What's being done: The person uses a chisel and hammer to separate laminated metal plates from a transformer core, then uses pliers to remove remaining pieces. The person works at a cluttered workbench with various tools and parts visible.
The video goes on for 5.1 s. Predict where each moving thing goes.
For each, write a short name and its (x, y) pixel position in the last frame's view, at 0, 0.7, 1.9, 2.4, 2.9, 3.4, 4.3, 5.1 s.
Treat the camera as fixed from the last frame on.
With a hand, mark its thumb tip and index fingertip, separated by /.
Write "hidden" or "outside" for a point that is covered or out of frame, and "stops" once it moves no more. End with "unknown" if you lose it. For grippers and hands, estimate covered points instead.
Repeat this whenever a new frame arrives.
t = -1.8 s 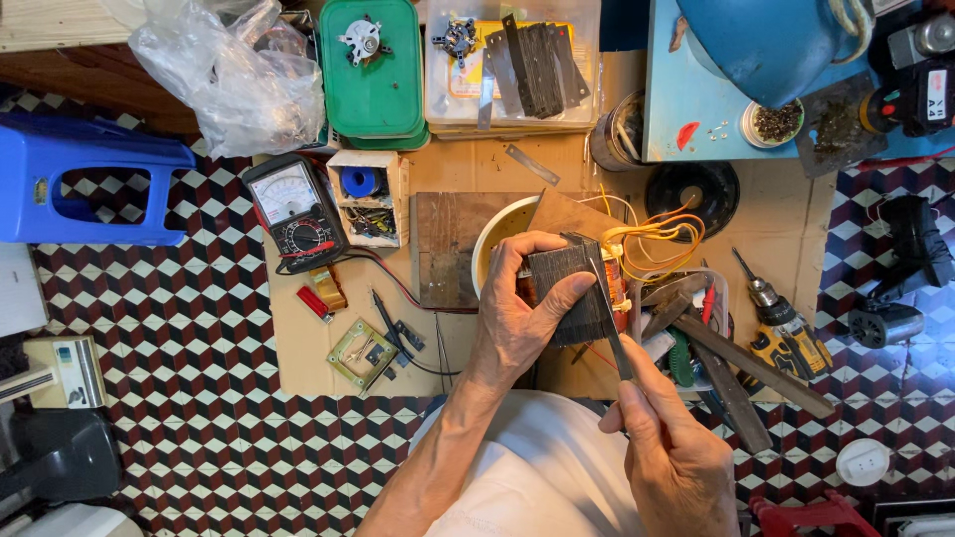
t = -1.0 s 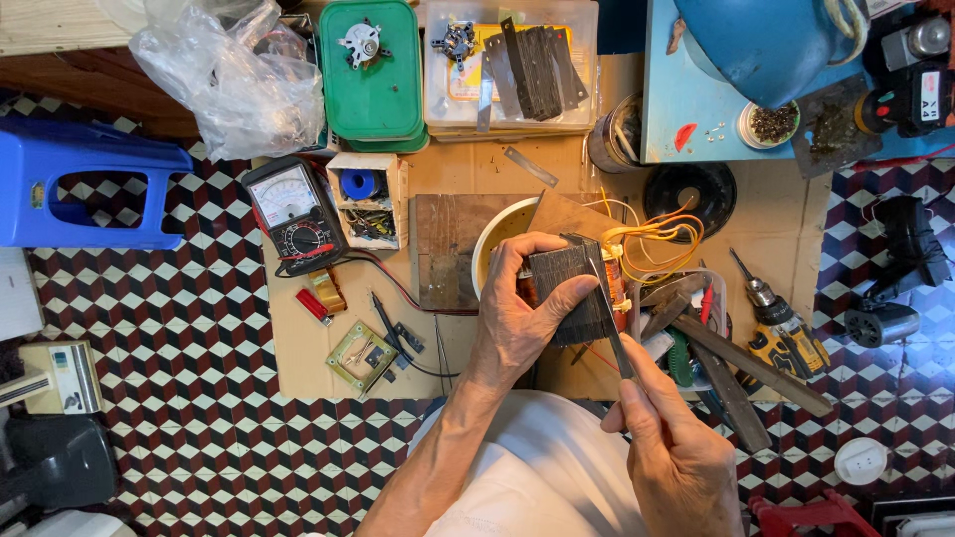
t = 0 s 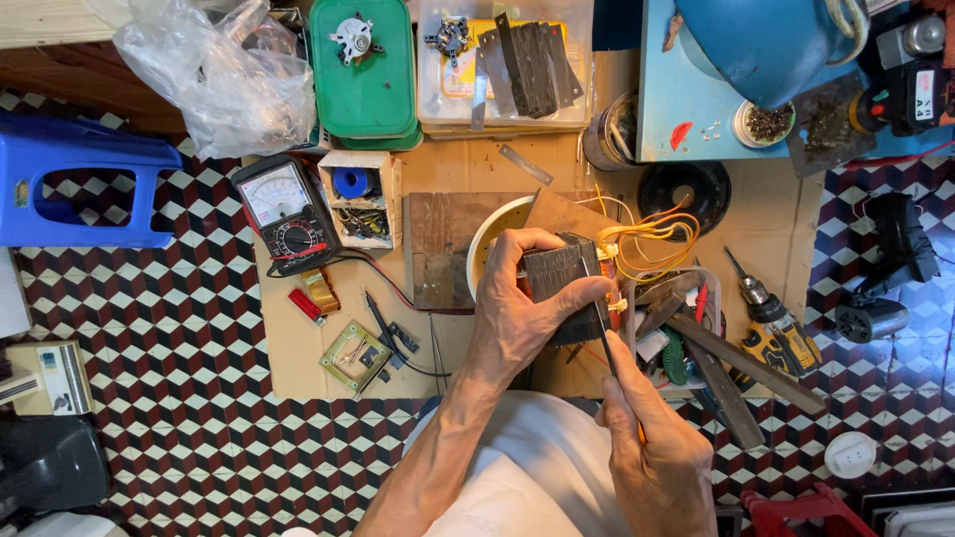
laminated transformer with yellow wires: (569, 291) (566, 289) (562, 293) (556, 293) (560, 309) (566, 306) (523, 292) (549, 266)
orange-handled knife: (609, 346) (600, 330) (666, 304) (700, 331) (664, 325) stops
thin brown square board: (560, 215) (560, 215) (560, 215) (560, 215) (560, 215) (560, 215) (522, 336) (497, 274)
left hand: (603, 291)/(553, 250) (592, 278)/(552, 249) (552, 229)/(560, 232) (549, 226)/(565, 239) (569, 254)/(572, 238) (498, 237)/(489, 205) (479, 332)/(467, 298) (483, 218)/(461, 187)
right hand: (609, 394)/(617, 338) (594, 382)/(606, 329) (668, 350)/(671, 324) (692, 351)/(715, 333) (539, 341)/(598, 301) (673, 382)/(710, 361) (600, 246)/(582, 227) (579, 302)/(577, 285)

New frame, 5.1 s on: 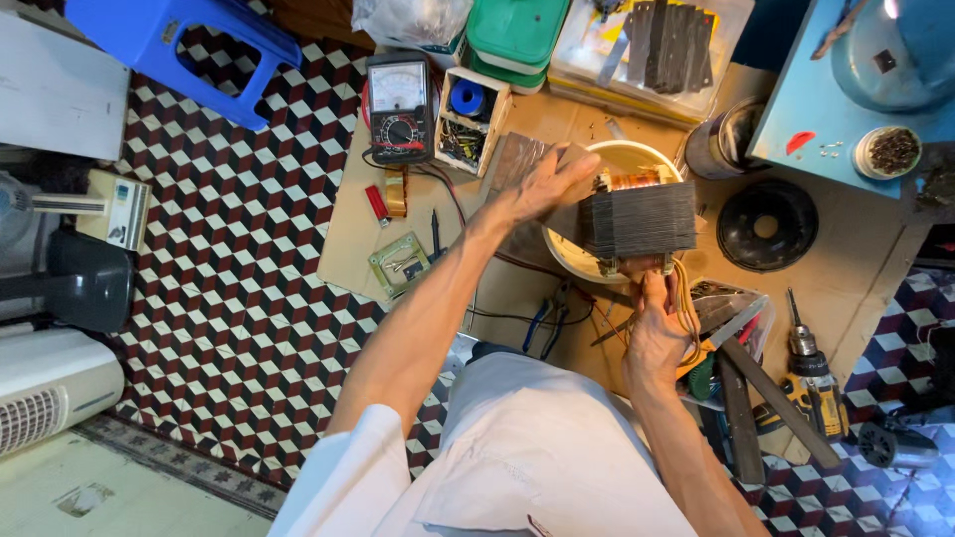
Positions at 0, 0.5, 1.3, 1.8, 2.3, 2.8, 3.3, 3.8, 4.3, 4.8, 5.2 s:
laminated transformer with yellow wires: (642, 221) (628, 225) (664, 214) (669, 218) (669, 218) (669, 218) (672, 228) (671, 237) (677, 246) stops
thin brown square board: (582, 221) (573, 210) (735, 263) stops
hammer with dark tapered head: (768, 391) (768, 391) (776, 382) (860, 324) (865, 274) stops
red and black needle-nose pliers: (792, 355) (792, 355) (792, 355) (792, 355) (792, 355) (794, 349) outside (853, 310) (830, 302) (825, 320) (827, 323)
left hand: (592, 160)/(570, 140) (588, 154)/(580, 133) (629, 150)/(604, 114) (477, 240)/(447, 220) (568, 327)/(534, 286) (735, 304)/(711, 221) (726, 288)/(709, 192) (721, 277)/(717, 198) (714, 290)/(730, 206) stops
right hand: (656, 268)/(656, 256) (561, 390)/(567, 375) (780, 401)/(802, 386) (856, 370)/(882, 370) (793, 334)/(800, 324) (768, 338)/(776, 329) (918, 408)/(886, 386) (792, 322)/(789, 326) (782, 318)/(767, 328) (788, 330)/(756, 341) (792, 328)/(747, 335)

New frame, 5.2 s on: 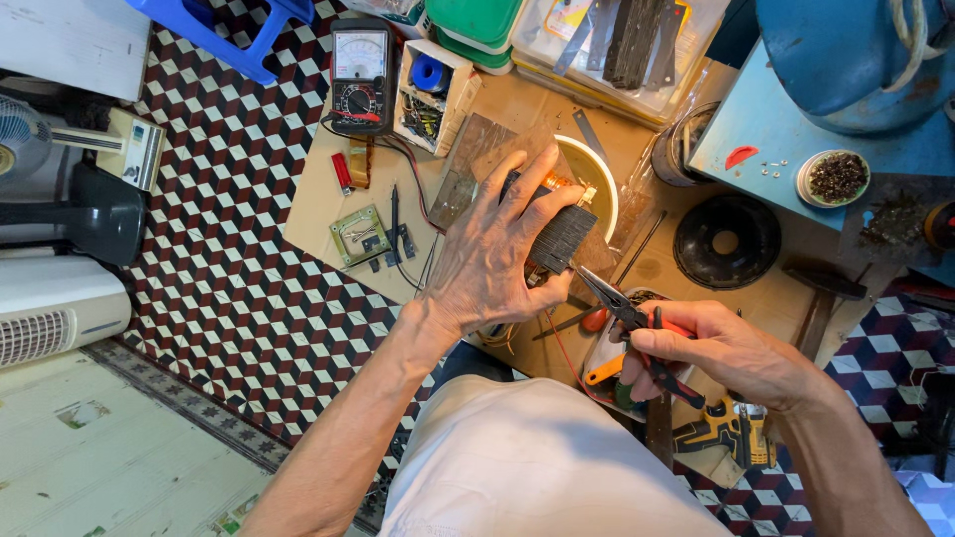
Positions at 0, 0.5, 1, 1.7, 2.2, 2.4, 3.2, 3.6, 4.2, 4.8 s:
laminated transformer with yellow wires: (551, 230) (549, 230) (547, 231) (548, 222) (555, 226) (552, 227) (551, 222) (546, 211) (543, 203) (545, 203)
red and black needle-nose pliers: (630, 315) (628, 314) (627, 314) (634, 315) (634, 318) (655, 336) (657, 336) (653, 334) (657, 332) (678, 344)
thin dark metal lamination strip: hidden hidden hidden hidden (575, 241) (581, 276) (590, 266) (591, 269) (589, 268) (607, 276)
left hand: (567, 277)/(574, 190) (561, 276)/(573, 190) (555, 277)/(580, 197) (593, 235)/(573, 181) (600, 171)/(588, 176) (593, 171)/(584, 174) (602, 303)/(597, 239) (596, 295)/(588, 271) (576, 274)/(577, 264) (576, 271)/(572, 259)
right hand: (639, 331)/(607, 335) (634, 329)/(623, 348) (633, 327)/(606, 336) (632, 324)/(609, 332) (628, 325)/(615, 337) (645, 345)/(631, 356) (649, 340)/(626, 349) (646, 338)/(626, 350) (647, 335)/(638, 354) (675, 357)/(679, 377)

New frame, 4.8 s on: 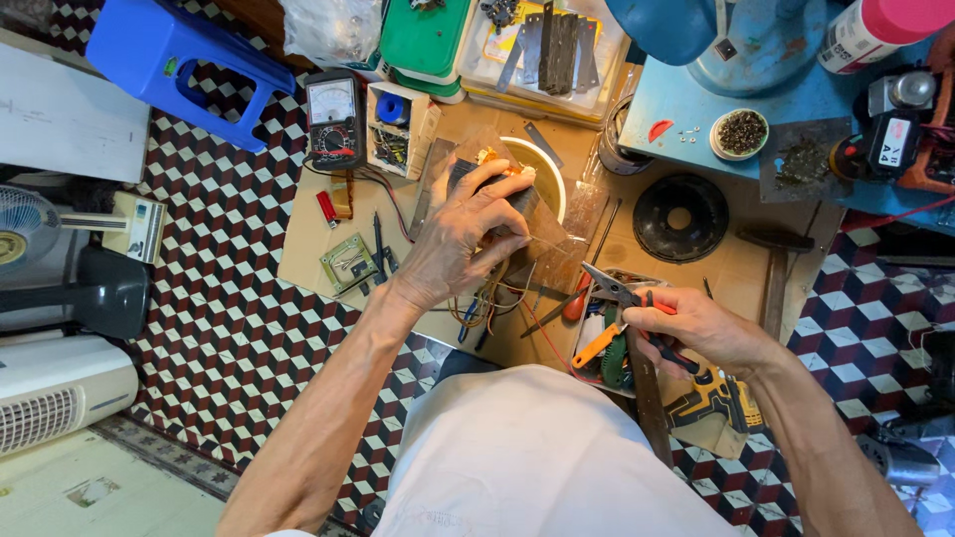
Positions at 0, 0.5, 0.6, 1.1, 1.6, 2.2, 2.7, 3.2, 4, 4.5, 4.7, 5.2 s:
red and black needle-nose pliers: (628, 300) (628, 295) (630, 299) (654, 321) (661, 322) (669, 323) stops
thin dark metal lamination strip: (549, 245) hidden hidden hidden (548, 248) (657, 280) (616, 297) (524, 250) (509, 226) (506, 226) (508, 229) (527, 246)
left hand: (523, 246)/(517, 235) (531, 230)/(520, 171) (524, 227)/(520, 167) (523, 228)/(525, 170) (524, 232)/(508, 158) (529, 236)/(515, 162) (503, 251)/(511, 140) (493, 234)/(506, 150) stops
right hand: (631, 314)/(640, 335) (624, 308)/(634, 330) (639, 315)/(642, 332) (649, 343)/(665, 343) (574, 268)/(579, 264) (680, 311)/(683, 294) (630, 308)/(645, 296) (527, 266)/(532, 247) (524, 246)/(526, 227) (521, 245)/(516, 223) (520, 246)/(515, 226) (542, 242)/(551, 242)

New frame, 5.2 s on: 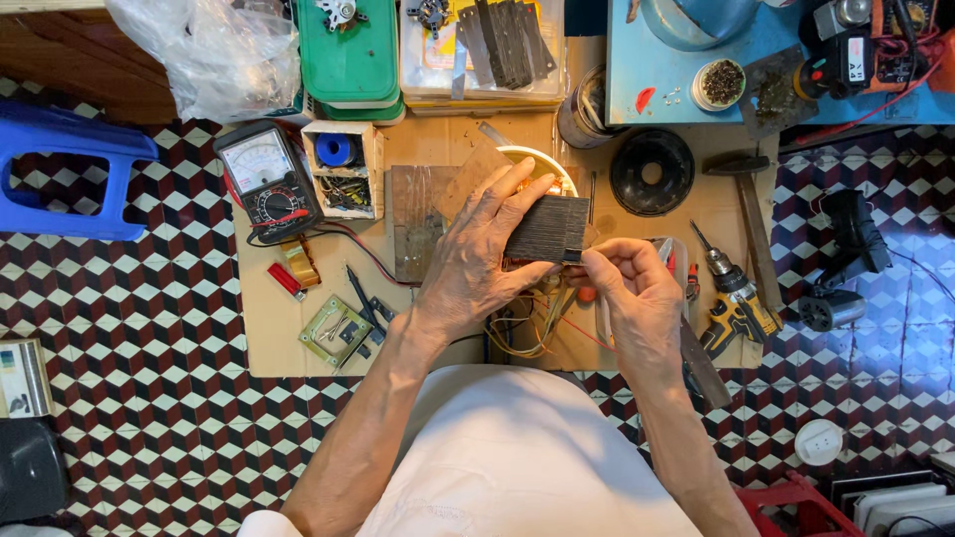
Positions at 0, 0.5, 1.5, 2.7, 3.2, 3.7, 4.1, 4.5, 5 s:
hammer with thick worn wooden handle: (694, 355) (694, 355) (694, 355) (694, 355) (694, 355) (694, 355) (694, 355) (675, 308) (671, 309)
left hand: (551, 271)/(548, 178) (554, 271)/(547, 177) (557, 279)/(551, 186) (552, 278)/(553, 194) (554, 274)/(555, 193) (558, 273)/(553, 190) (555, 270)/(551, 191) (563, 272)/(567, 197) (560, 274)/(561, 196)
right hand: (594, 258)/(593, 251) (595, 260)/(586, 248) (583, 272)/(590, 267) (587, 278)/(589, 260) (597, 276)/(593, 270) (586, 267)/(583, 261) (579, 268)/(580, 255) (668, 307)/(700, 288) (663, 334)/(689, 327)

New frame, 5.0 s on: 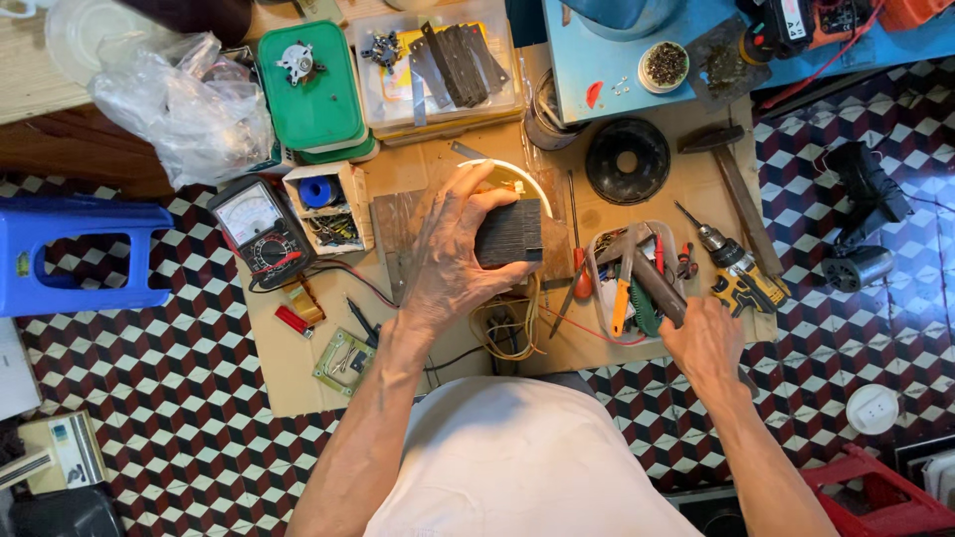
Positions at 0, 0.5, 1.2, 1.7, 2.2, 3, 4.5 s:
hammer with dark tapered head: (737, 191) (737, 191) (737, 191) (735, 184) (624, 299) (561, 291) (595, 281)
hammer with thick worn wooden handle: (660, 291) (657, 283) (644, 274) stops
right hand: (665, 319)/(689, 308) (655, 320)/(689, 315) (718, 240)/(729, 242) (726, 210)/(741, 205) (621, 339)/(643, 282) (568, 318)/(578, 269) (587, 319)/(605, 261)

